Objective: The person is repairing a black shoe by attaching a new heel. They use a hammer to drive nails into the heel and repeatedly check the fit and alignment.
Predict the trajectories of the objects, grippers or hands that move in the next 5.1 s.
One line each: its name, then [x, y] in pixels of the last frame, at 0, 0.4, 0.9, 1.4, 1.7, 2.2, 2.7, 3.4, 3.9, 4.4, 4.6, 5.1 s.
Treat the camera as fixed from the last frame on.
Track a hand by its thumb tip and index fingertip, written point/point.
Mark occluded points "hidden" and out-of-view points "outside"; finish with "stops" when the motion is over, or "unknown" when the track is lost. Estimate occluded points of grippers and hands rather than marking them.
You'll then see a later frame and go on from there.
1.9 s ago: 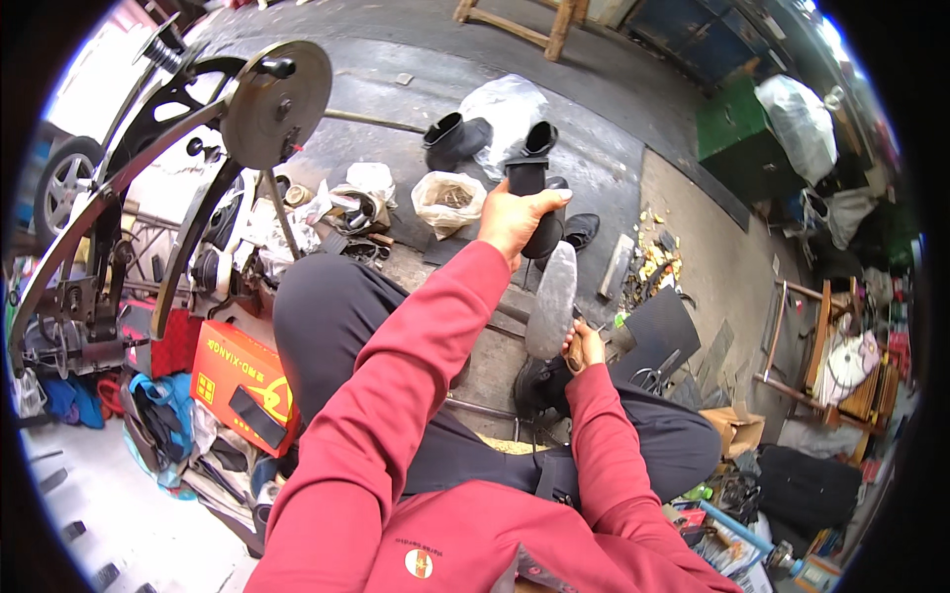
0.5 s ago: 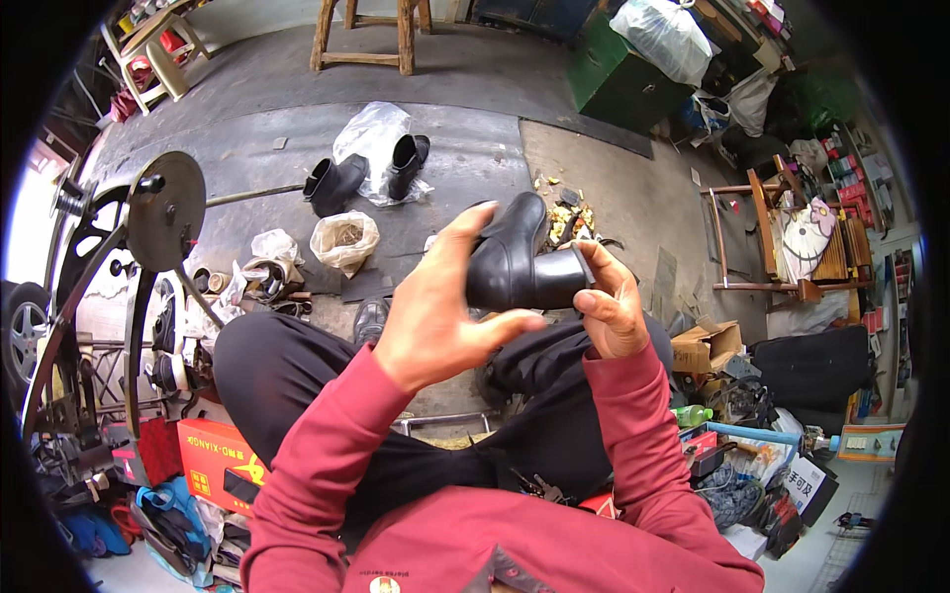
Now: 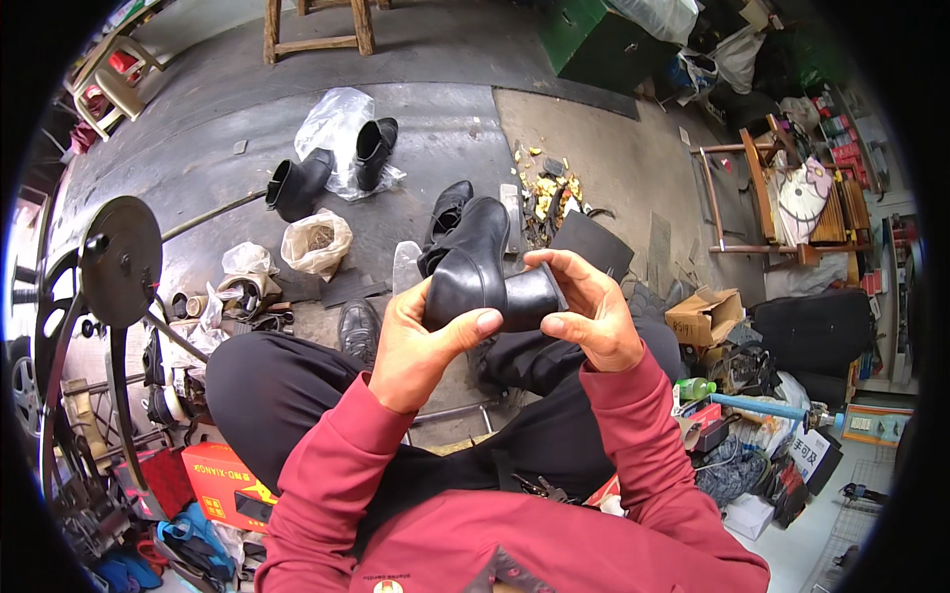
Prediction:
black lace-up heeled shoe: [481, 267] [479, 255] [486, 237] [465, 208] [442, 196] [432, 243] [528, 175] [433, 149] stops
left hand: [494, 318]/[488, 290] [499, 333]/[491, 298] [529, 352]/[512, 319] [543, 296]/[517, 281] [560, 292]/[540, 281] [558, 298]/[541, 267] [270, 339]/[246, 298] [277, 317]/[267, 308] [209, 312]/[221, 311] [258, 341]/[234, 323] [257, 352]/[238, 334] [236, 349]/[228, 327]
right hand: [547, 328]/[530, 259] [554, 325]/[529, 266] [579, 283]/[542, 268] [605, 243]/[564, 238] [601, 262]/[589, 191] [544, 284]/[525, 226] [544, 197]/[562, 175] [440, 171]/[449, 166] [486, 230]/[490, 218] [493, 298]/[497, 281] [450, 268]/[455, 245] [473, 223]/[473, 229]

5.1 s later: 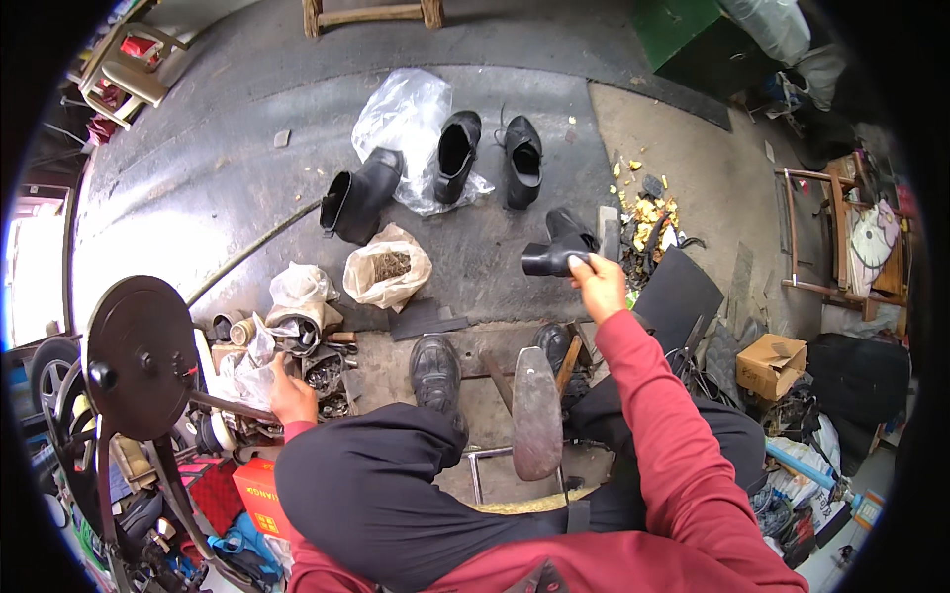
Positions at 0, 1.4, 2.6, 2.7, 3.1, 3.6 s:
black lace-up heeled shoe: [560, 246] [494, 297] [534, 400] [516, 385] [528, 396] [527, 390]
ribbed black rubber heel piece: [292, 366] hidden hidden hidden hidden [492, 534]
left hand: [290, 378]/[280, 354] [502, 289]/[490, 272] [525, 487]/[521, 446] [531, 470]/[526, 428] [529, 477]/[524, 421] [398, 514]/[502, 455]
right hand: [572, 259]/[571, 264] [603, 434]/[603, 392] [594, 436]/[590, 409] [589, 441]/[586, 412] [586, 451]/[585, 424] [500, 544]/[510, 523]

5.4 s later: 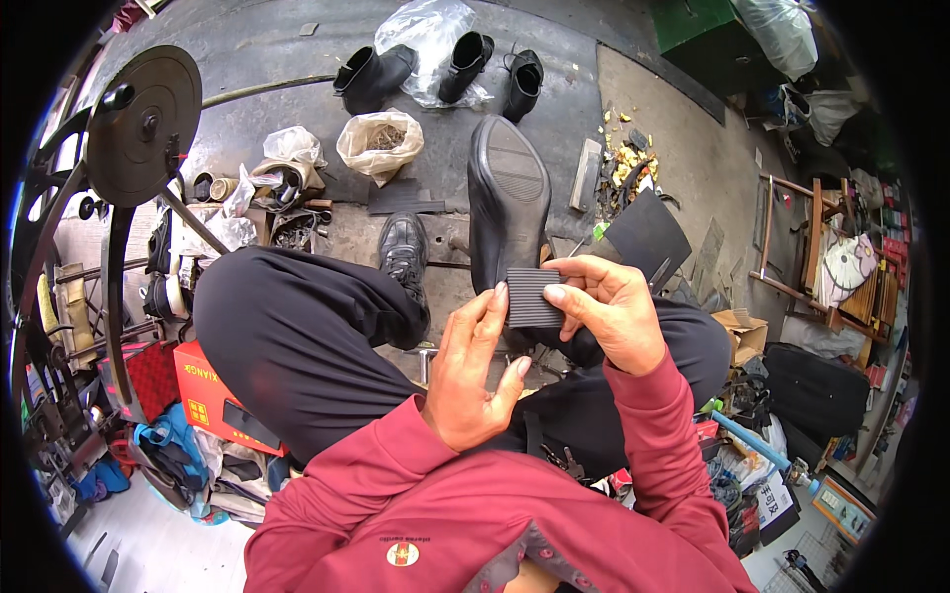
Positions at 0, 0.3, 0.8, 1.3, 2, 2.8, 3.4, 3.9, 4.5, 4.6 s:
ribbed black rubber heel piece: [534, 298] [525, 303] [504, 307] [501, 305] [542, 302] [559, 298] [556, 296] [551, 303] [524, 304] [523, 305]
left hand: [519, 364]/[502, 288] [491, 308]/[493, 272] [484, 301]/[476, 271] [478, 296]/[467, 274] [516, 376]/[497, 298] [528, 377]/[522, 300] [514, 378]/[520, 322] [539, 354]/[510, 265] [529, 340]/[507, 271] [528, 341]/[505, 271]
right hand: [553, 291]/[544, 270] [543, 293]/[542, 280] [526, 348]/[541, 303] [521, 342]/[537, 297] [549, 296]/[558, 277] [579, 294]/[583, 297] [569, 294]/[574, 262] [557, 297]/[557, 272] [537, 300]/[534, 274] [536, 302]/[533, 274]

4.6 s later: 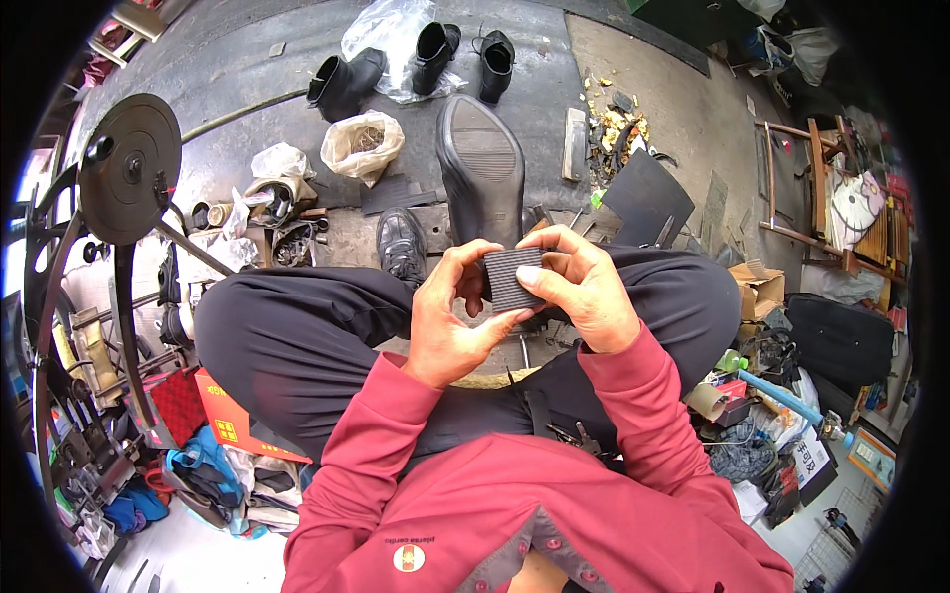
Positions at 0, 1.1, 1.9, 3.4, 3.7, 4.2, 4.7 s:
ribbed black rubber heel piece: [514, 279] [511, 280] [532, 277] [497, 311] [495, 301] [483, 290] [479, 285]
left hand: [525, 315]/[491, 248] [524, 319]/[494, 247] [540, 320]/[505, 245] [493, 323]/[472, 294] [492, 307]/[465, 287] [455, 283]/[443, 258] [440, 281]/[432, 255]
right hand: [524, 274]/[519, 247] [524, 273]/[520, 244] [545, 267]/[541, 238] [505, 341]/[510, 291] [506, 324]/[515, 272] [527, 342]/[523, 289] [522, 327]/[522, 277]

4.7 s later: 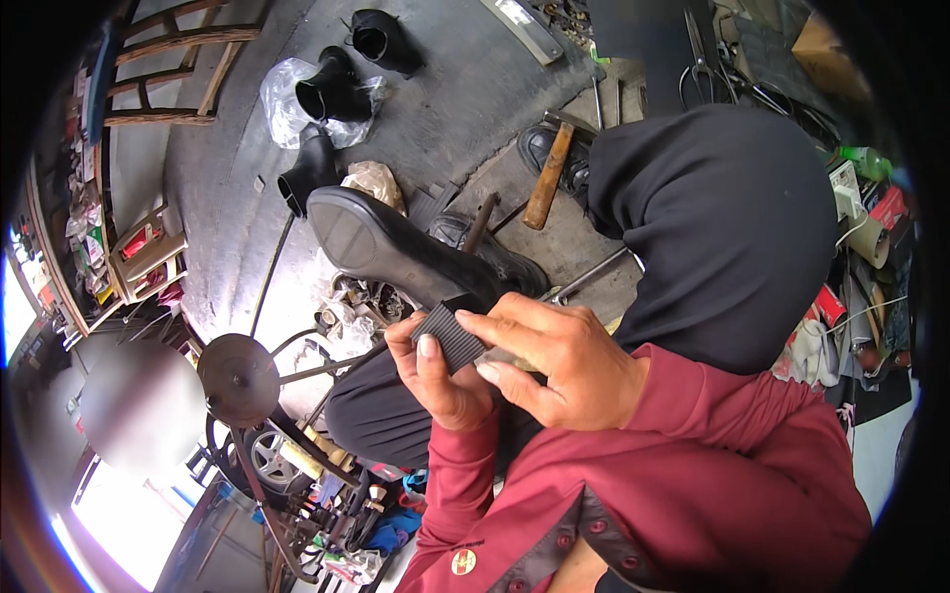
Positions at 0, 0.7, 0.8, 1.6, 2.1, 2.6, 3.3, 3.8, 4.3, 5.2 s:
ribbed black rubber heel piece: [448, 337] [462, 321] [464, 320] [503, 300] [510, 331] [513, 342] [519, 332] stops
left hand: [427, 343]/[414, 321] [448, 319]/[439, 306] [450, 320]/[441, 306] [386, 250]/[404, 243] [386, 196]/[387, 188] stops
right hand: [493, 367]/[469, 316] [482, 318]/[475, 293] [485, 314]/[476, 289] [495, 284]/[487, 261] [509, 322]/[511, 291] [515, 338]/[514, 299] [516, 326]/[521, 290] [515, 325]/[520, 289] unknown

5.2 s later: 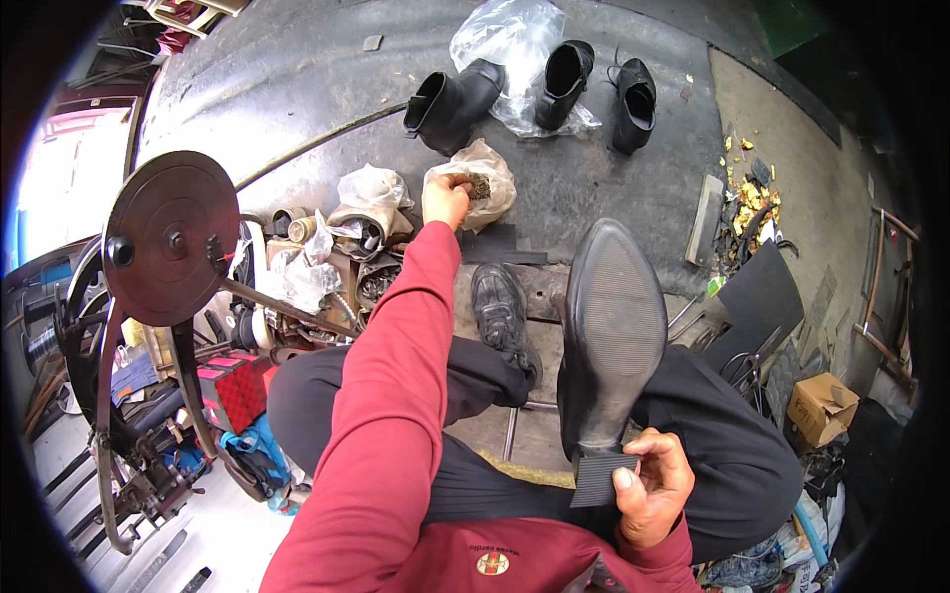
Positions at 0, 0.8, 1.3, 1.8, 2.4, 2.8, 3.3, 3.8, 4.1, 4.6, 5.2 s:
ribbed black rubber heel piece: [603, 479] [599, 475] [584, 451] [575, 442] [582, 459] [574, 465] [572, 461] [580, 452] stops
small metal nail: hidden hidden [479, 229] [531, 434] [564, 441] [545, 452] [552, 449] [572, 433] [577, 428] [572, 427] [582, 432]
left hand: [466, 183]/[468, 178] [465, 178]/[471, 175] [470, 236]/[469, 214] [532, 445]/[529, 425] [565, 453]/[556, 439] [546, 458]/[542, 440] [553, 458]/[549, 441] [565, 443]/[567, 427] [569, 436]/[573, 422] [565, 436]/[569, 425] [579, 437]/[584, 429]
right hand: [607, 476]/[627, 450] [606, 470]/[625, 444] [598, 442]/[611, 422] [590, 433]/[602, 414] [589, 469]/[606, 444] [582, 502]/[601, 493] [578, 483]/[597, 469] [586, 466]/[604, 434] [586, 464]/[604, 431] [585, 467]/[603, 431] [650, 377]/[644, 363]

